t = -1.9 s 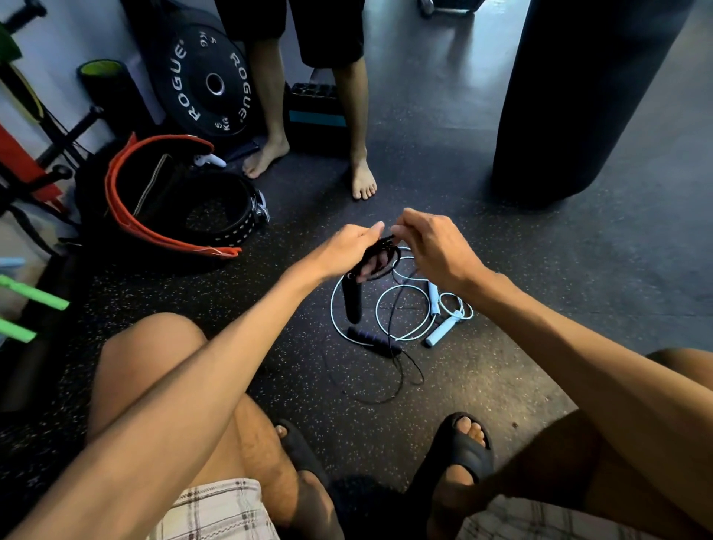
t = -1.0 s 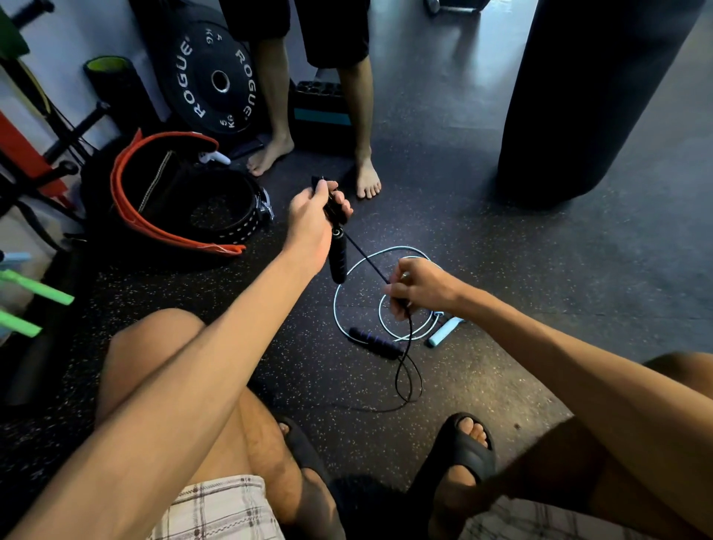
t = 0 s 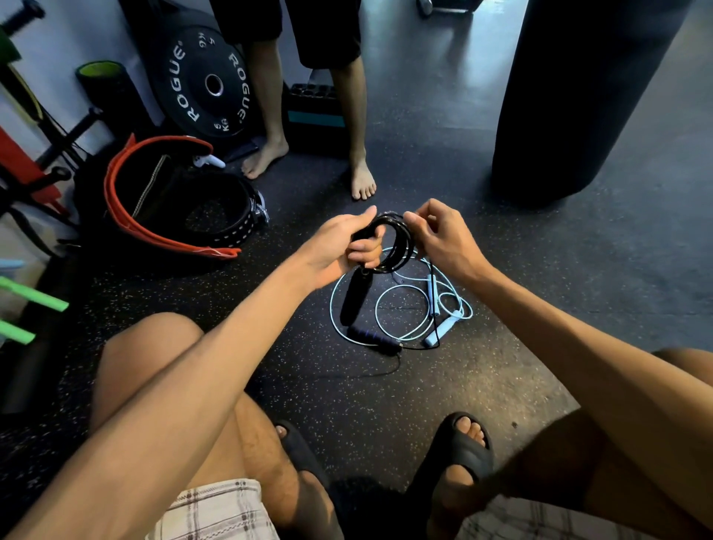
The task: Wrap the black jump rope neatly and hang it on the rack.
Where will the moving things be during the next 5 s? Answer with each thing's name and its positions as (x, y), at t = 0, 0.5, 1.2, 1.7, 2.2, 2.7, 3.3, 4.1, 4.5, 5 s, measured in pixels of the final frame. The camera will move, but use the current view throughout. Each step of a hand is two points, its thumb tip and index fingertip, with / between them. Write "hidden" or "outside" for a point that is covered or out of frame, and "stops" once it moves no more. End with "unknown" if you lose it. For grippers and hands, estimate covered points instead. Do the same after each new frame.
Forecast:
black jump rope: (381, 262) (342, 244) (367, 263) (376, 265) (353, 241) (358, 270) (318, 256) (129, 268) (69, 283) (12, 272)
left hand: (376, 209)/(382, 232) (333, 195)/(345, 200) (378, 226)/(374, 258) (375, 209)/(362, 240) (342, 193)/(352, 198) (355, 232)/(346, 239) (306, 202)/(305, 236) (82, 236)/(110, 248) (38, 275)/(41, 269) outside
right hand: (406, 217)/(413, 228) (383, 308)/(393, 304) (392, 230)/(393, 250) (395, 222)/(404, 246) (378, 299)/(391, 295) (378, 278)/(383, 287) (326, 206)/(329, 219) (117, 237)/(116, 239) (62, 260)/(59, 261) (14, 250)/(12, 247)

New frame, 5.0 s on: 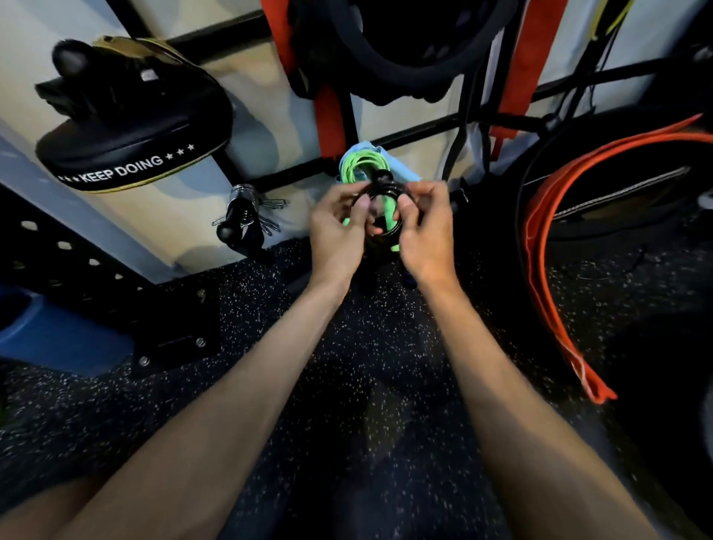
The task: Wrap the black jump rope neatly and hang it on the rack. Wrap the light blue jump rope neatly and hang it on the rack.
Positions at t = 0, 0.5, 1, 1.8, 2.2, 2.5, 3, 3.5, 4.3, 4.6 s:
black jump rope: (383, 217) (377, 195) (370, 193) (375, 252) stops
left hand: (364, 199)/(367, 186) (359, 169)/(364, 159) (340, 213)/(343, 160) (483, 478)/(475, 486) outside outside outside outside unknown
right hand: (408, 197)/(411, 190) (401, 175)/(397, 178) (393, 220)/(392, 190) outside outside outside outside outside unknown

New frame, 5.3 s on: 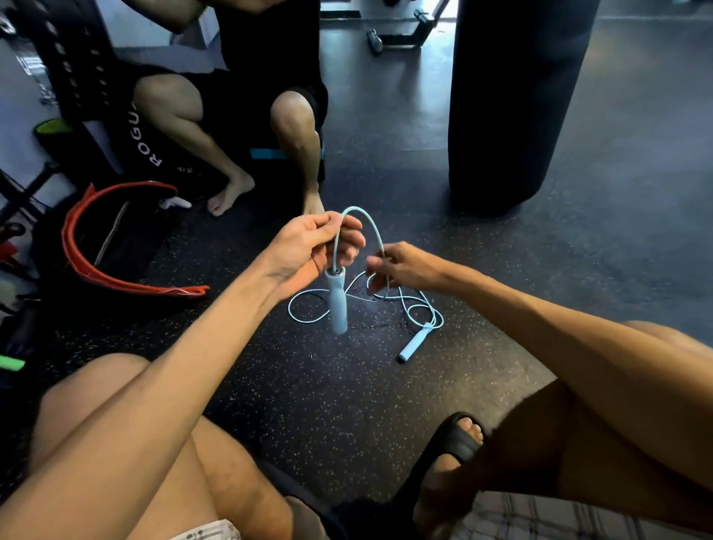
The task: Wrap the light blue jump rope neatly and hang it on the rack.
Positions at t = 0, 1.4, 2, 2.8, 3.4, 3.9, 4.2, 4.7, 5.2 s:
light blue jump rope: (359, 278) (359, 278) (329, 269) (355, 270) (322, 271) (345, 280) (358, 276) (327, 260) (350, 264)
left hand: (343, 221)/(360, 230) (331, 217)/(346, 229) (283, 203)/(296, 207) (337, 220)/(346, 235) (283, 205)/(297, 210) (343, 244)/(355, 270) (341, 226)/(353, 247) (285, 205)/(302, 210) (335, 235)/(344, 256)
right hand: (369, 259)/(371, 275) (372, 222)/(376, 236) (351, 289)/(360, 292) (371, 229)/(376, 236) (354, 295)/(362, 297) (361, 234)/(365, 247) (367, 227)/(376, 236) (357, 301)/(365, 299) (357, 248)/(358, 267)

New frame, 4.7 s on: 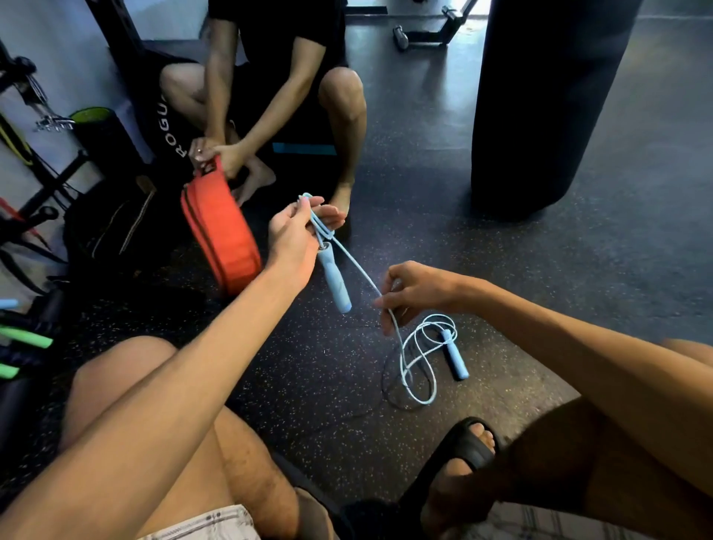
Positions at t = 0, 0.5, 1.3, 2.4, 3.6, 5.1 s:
light blue jump rope: (345, 256) (369, 261) (355, 237) (370, 277) (360, 265) (364, 278)
left hand: (308, 200)/(325, 205) (357, 231)/(364, 254) (327, 194)/(346, 203) (372, 232)/(370, 262) (368, 243)/(375, 268) (376, 240)/(377, 276)
right hand: (376, 299)/(384, 297) (378, 245)/(379, 265) (383, 265)/(388, 268) (384, 228)/(399, 235) (387, 237)/(393, 253) (385, 231)/(392, 247)

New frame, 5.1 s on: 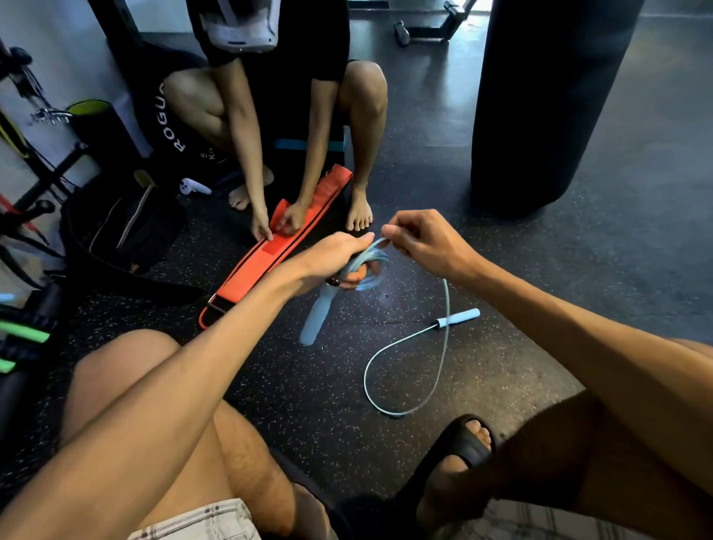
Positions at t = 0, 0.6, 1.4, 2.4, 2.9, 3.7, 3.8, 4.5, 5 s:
light blue jump rope: (362, 275) (331, 230) (363, 265) (325, 244) (360, 265) (353, 234) (342, 234) (359, 273) (374, 268)
left hand: (375, 237)/(375, 272) (296, 188)/(313, 192) (374, 231)/(379, 265) (301, 194)/(316, 208) (368, 235)/(371, 267) (323, 194)/(340, 205) (315, 191)/(335, 202) (370, 242)/(364, 277) (368, 222)/(367, 249)
right hand: (383, 228)/(390, 244) (381, 279)/(386, 280) (384, 226)/(389, 240) (380, 292)/(388, 292) (384, 235)/(387, 250) (384, 265)/(389, 269) (380, 286)/(386, 289) (374, 255)/(381, 269) (388, 228)/(393, 244)

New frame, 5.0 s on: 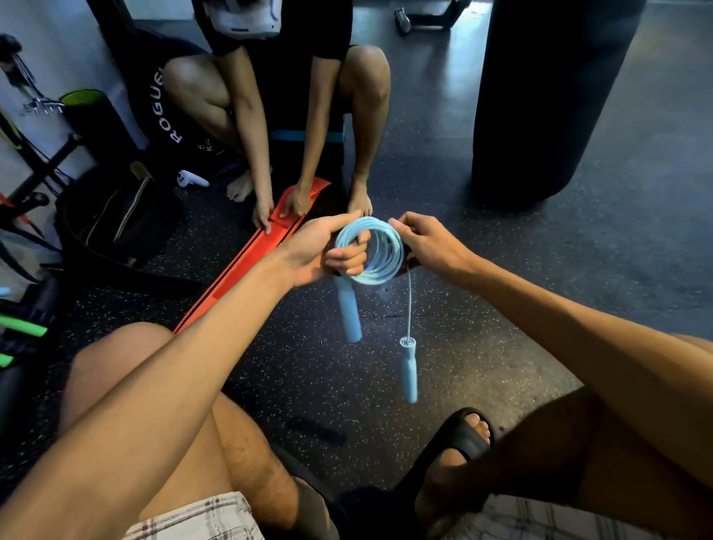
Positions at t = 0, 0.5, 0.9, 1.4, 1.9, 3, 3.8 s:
light blue jump rope: (373, 262) (350, 228) (349, 257) (320, 270) (208, 266) (11, 283) outside
left hand: (366, 215)/(366, 243) (324, 180)/(341, 191) (347, 205)/(343, 218) (323, 240)/(322, 269) (196, 237)/(198, 255) outside outside
right hand: (387, 221)/(392, 237) (370, 277)/(379, 274) (363, 268)/(360, 275) (321, 234)/(323, 232) (203, 249)/(208, 245) (13, 265)/(10, 260) outside

